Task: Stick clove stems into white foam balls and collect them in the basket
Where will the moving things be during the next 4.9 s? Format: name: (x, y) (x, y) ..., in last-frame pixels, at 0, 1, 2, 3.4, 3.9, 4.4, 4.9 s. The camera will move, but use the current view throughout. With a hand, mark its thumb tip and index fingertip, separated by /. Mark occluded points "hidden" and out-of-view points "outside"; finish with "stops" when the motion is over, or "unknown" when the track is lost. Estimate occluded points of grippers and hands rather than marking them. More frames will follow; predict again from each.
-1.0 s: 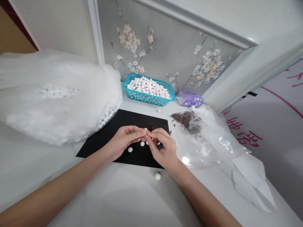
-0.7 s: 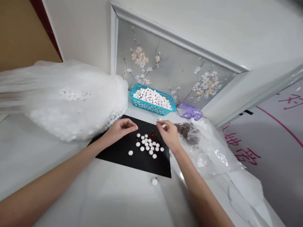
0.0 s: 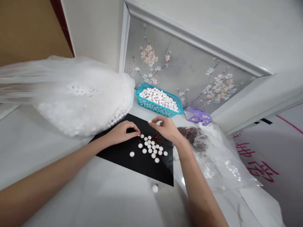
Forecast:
white foam ball: (140, 134) (137, 124) (142, 126) (141, 125) stops
left hand: (139, 134)/(140, 134) (140, 127)/(138, 125) (144, 128)/(145, 129) (142, 125)/(143, 127) (141, 126)/(143, 127) (140, 125)/(142, 125) (139, 126)/(141, 126)
right hand: (151, 123)/(151, 125) (142, 141)/(142, 142) (149, 125)/(142, 121) (148, 126)/(140, 123) (147, 126)/(139, 125) (146, 127)/(140, 121) (144, 127)/(140, 128)

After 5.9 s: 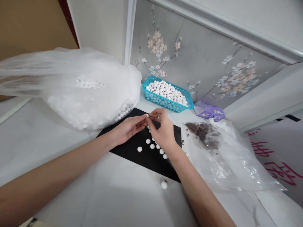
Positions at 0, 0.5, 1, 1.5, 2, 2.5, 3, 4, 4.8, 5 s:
handful of foam balls with stems: (157, 146) (157, 146) (157, 146) (157, 146) (161, 144) (161, 145) (162, 146) (162, 147) stops
left hand: (145, 116)/(147, 118) (145, 118)/(147, 120) (148, 120)/(147, 121) (152, 137)/(156, 125) (155, 154)/(162, 135) (155, 155)/(162, 140) (157, 154)/(163, 138) (158, 152)/(162, 140) (158, 158)/(164, 143) (158, 157)/(162, 146)
right hand: (149, 119)/(152, 115) (150, 120)/(151, 117) (164, 114)/(168, 106) (175, 143)/(170, 141) (179, 142)/(175, 141) (174, 146)/(167, 144) (178, 143)/(172, 142) (192, 142)/(187, 142) (193, 154)/(188, 152) (187, 152)/(185, 149)

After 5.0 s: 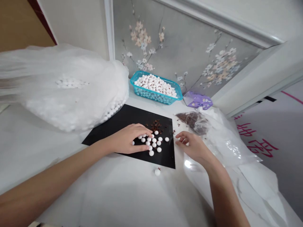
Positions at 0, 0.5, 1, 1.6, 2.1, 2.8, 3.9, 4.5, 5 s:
handful of foam balls with stems: (153, 141) (152, 142) (152, 142) (152, 142) (152, 142) (153, 143) (152, 145) (148, 143) (146, 143)
left hand: (149, 149)/(153, 139) (146, 126)/(148, 126) (144, 124)/(147, 125) (145, 129)/(148, 122) (146, 129)/(148, 126) (149, 140)/(154, 133) (148, 157)/(158, 137) (146, 123)/(149, 122) (144, 125)/(146, 125)
right hand: (177, 141)/(176, 139) (163, 134)/(157, 131) (164, 132)/(156, 133) (164, 132)/(156, 134) (173, 127)/(162, 131) (171, 128)/(163, 133) (163, 132)/(156, 136) (142, 170)/(157, 134) (138, 151)/(147, 132)

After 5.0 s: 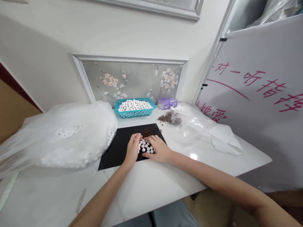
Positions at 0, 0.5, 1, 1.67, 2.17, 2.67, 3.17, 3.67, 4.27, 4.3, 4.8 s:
handful of foam balls with stems: (146, 147) (142, 142) (144, 143) (152, 127) hidden hidden hidden hidden hidden hidden hidden
handful of foam balls with stems: hidden hidden hidden (147, 145) (147, 145) (147, 145) (146, 144) (140, 144) (140, 147) (140, 146) (127, 100)
left hand: (139, 135)/(141, 135) (138, 136)/(139, 136) (139, 137)/(139, 141) (139, 140)/(138, 145) (138, 141)/(138, 145) (139, 140)/(138, 142) (139, 140)/(139, 142) (132, 134)/(134, 141) stops
right hand: (143, 155)/(143, 140) (139, 147)/(139, 140) (142, 143)/(141, 142) (149, 121)/(149, 126) unknown

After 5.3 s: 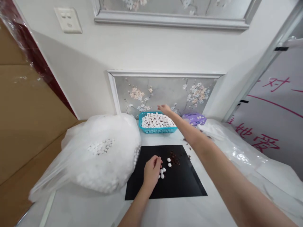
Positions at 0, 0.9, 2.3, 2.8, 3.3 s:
handful of foam balls with stems: (163, 172) (163, 172) (160, 170) (162, 144) hidden
left hand: (160, 157)/(162, 165) (156, 156)/(158, 161) (150, 152)/(157, 160) (146, 152)/(157, 160) (145, 150)/(156, 160)
right hand: (157, 110)/(158, 108) (166, 165)/(166, 164) (157, 174)/(160, 168) (159, 148)/(161, 143) (157, 116)/(157, 113)

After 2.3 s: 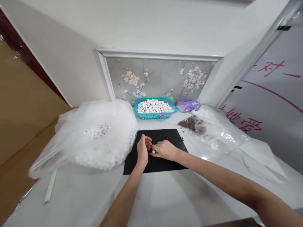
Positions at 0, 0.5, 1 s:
handful of foam balls with stems: (154, 151) (156, 128) hidden
right hand: (151, 154)/(154, 149) (153, 132)/(154, 127) (151, 102)/(151, 99)

